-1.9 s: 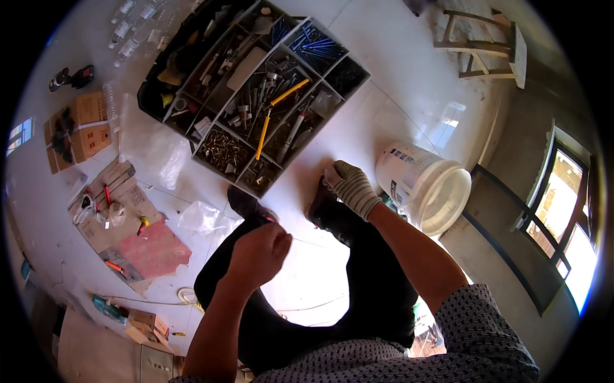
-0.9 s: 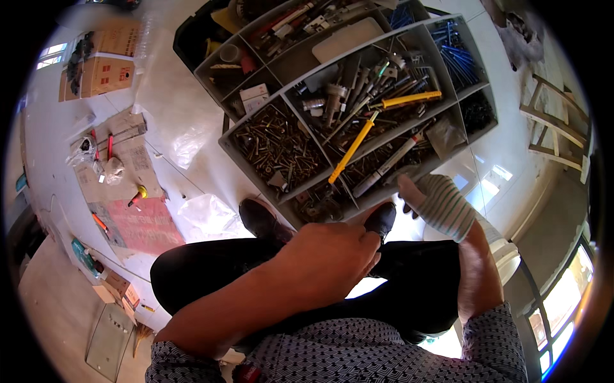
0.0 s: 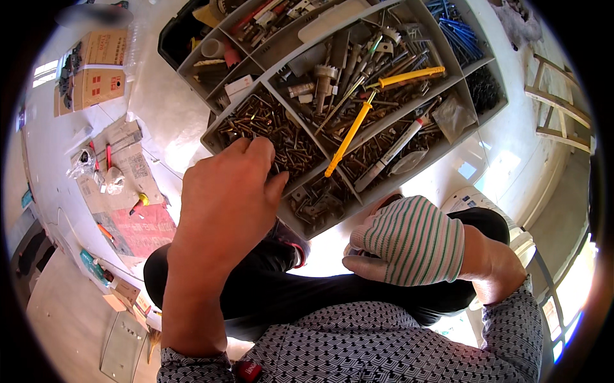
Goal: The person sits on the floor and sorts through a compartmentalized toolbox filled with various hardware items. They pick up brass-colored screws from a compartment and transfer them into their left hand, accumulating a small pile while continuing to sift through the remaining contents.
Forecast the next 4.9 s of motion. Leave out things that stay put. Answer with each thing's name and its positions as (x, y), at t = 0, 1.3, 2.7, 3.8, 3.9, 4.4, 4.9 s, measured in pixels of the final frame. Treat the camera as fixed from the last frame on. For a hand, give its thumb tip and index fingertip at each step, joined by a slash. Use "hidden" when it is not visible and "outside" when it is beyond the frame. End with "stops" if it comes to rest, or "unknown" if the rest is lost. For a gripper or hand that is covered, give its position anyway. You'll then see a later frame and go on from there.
left hand: (273, 176)/(260, 165) (304, 149)/(299, 142) (282, 181)/(293, 153) (283, 182)/(299, 155) (280, 186)/(293, 164) (297, 173)/(301, 157) (287, 167)/(282, 151)
right hand: (350, 260)/(371, 248) (359, 228)/(367, 222) (355, 230)/(364, 226) (358, 224)/(369, 223) (351, 230)/(365, 223) (335, 213)/(346, 204) (307, 206)/(320, 197)

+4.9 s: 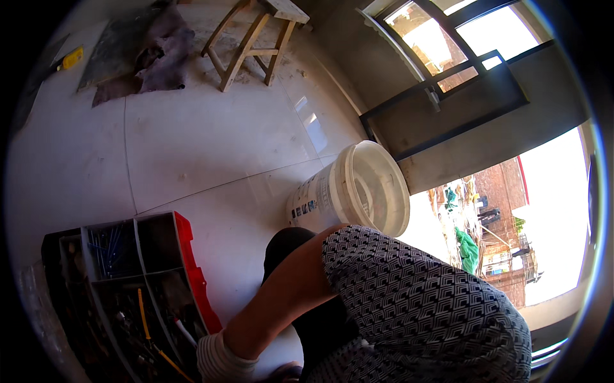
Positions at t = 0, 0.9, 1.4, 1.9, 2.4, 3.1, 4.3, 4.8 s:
single brass screw: hidden hidden hidden hidden hidden (544, 185) (506, 105) (507, 105)
right hand: outside/(225, 378) outside/(226, 378) outside unknown

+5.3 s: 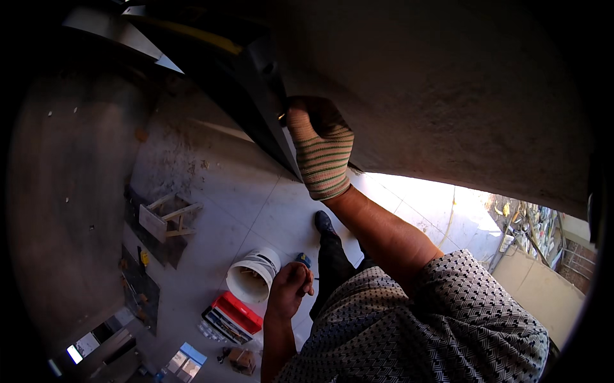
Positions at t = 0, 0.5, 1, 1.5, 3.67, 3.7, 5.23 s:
single brass screw: (282, 117) (285, 117) (312, 179) hidden hidden hidden hidden
left hand: (300, 268)/(307, 272) (299, 269)/(304, 272) (293, 268)/(301, 265) (304, 299)/(311, 288) outside outside (245, 353)/(243, 351)
right hand: (290, 106)/(290, 105) (296, 103)/(294, 103) (316, 170)/(314, 170) (302, 266)/(303, 263) outside outside (241, 335)/(239, 335)

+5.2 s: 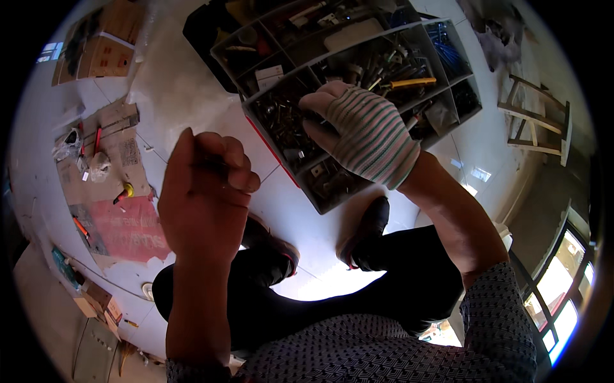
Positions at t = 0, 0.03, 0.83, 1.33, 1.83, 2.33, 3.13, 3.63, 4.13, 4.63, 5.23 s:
handful of brass screws: (213, 166) (207, 159) (185, 144) (198, 141) (205, 135) (202, 136) (209, 138) (223, 140) (254, 140) (277, 137) (248, 126)
left hand: (185, 141)/(214, 150) (178, 136)/(206, 144) (155, 122)/(181, 119) (168, 117)/(195, 116) (178, 110)/(204, 110) (177, 110)/(204, 110) (186, 110)/(212, 113) (203, 114)/(229, 111) (238, 114)/(264, 105) (256, 107)/(291, 96) (212, 106)/(251, 83)
right hand: (312, 123)/(309, 101) (311, 120)/(308, 97) (307, 115)/(297, 83) (304, 116)/(298, 92) (301, 113)/(300, 94) (304, 113)/(302, 91) (307, 113)/(310, 99) (300, 115)/(307, 112) (302, 116)/(301, 121) (297, 138)/(283, 119) (328, 88)/(321, 78)

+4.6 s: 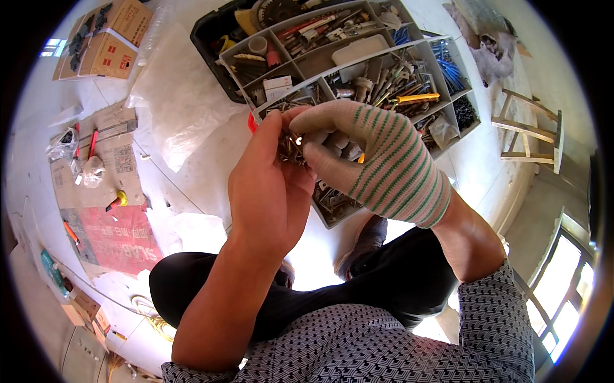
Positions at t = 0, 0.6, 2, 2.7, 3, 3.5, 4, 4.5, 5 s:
handful of brass screws: (290, 148) (263, 134) (226, 135) (223, 141) (228, 137) (231, 135) (232, 138) (239, 140) (234, 144)
left hand: (269, 116)/(305, 107) (225, 110)/(269, 89) (185, 113)/(227, 89) (181, 118)/(223, 95) (185, 113)/(229, 90) (187, 112)/(232, 89) (188, 111)/(233, 90) (194, 110)/(243, 91) (188, 115)/(236, 97)
right hand: (315, 148)/(300, 129) (346, 100)/(338, 89) (321, 148)/(304, 119) (312, 145)/(289, 125) (320, 147)/(280, 125) (310, 143)/(297, 129) (311, 148)/(289, 128) (310, 151)/(292, 125) (307, 148)/(295, 129)

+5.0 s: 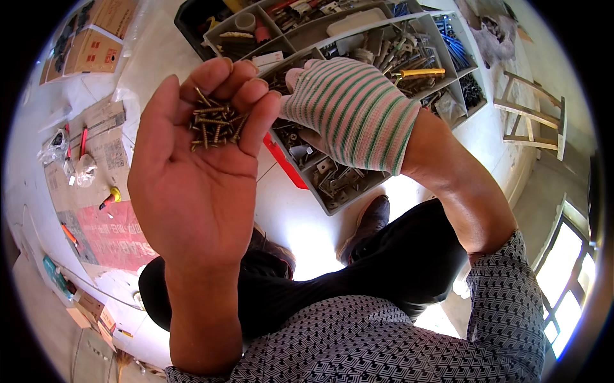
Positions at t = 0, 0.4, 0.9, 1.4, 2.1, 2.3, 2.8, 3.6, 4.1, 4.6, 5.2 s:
handful of brass screws: (216, 123) (216, 120) (219, 116) (218, 118) (232, 116) (236, 116) (240, 116) (278, 119) (277, 116) (284, 127) (249, 113)
bunch of brass and silver screws: hidden hidden (308, 97) (302, 87) (312, 94) (317, 93) (315, 99) (296, 129) (362, 94) (340, 86) hidden
left hand: (163, 95)/(216, 67) (166, 92)/(217, 65) (169, 87)/(219, 64) (178, 94)/(217, 72) unknown
right hand: (304, 127)/(290, 107) (306, 121)/(296, 105) (305, 115)/(300, 95) (310, 100)/(303, 86) (316, 78)/(301, 80) (321, 69)/(300, 79) (314, 72)/(297, 84) (292, 87)/(280, 92) outside/(296, 68) outside/(268, 38) (464, 28)/outside

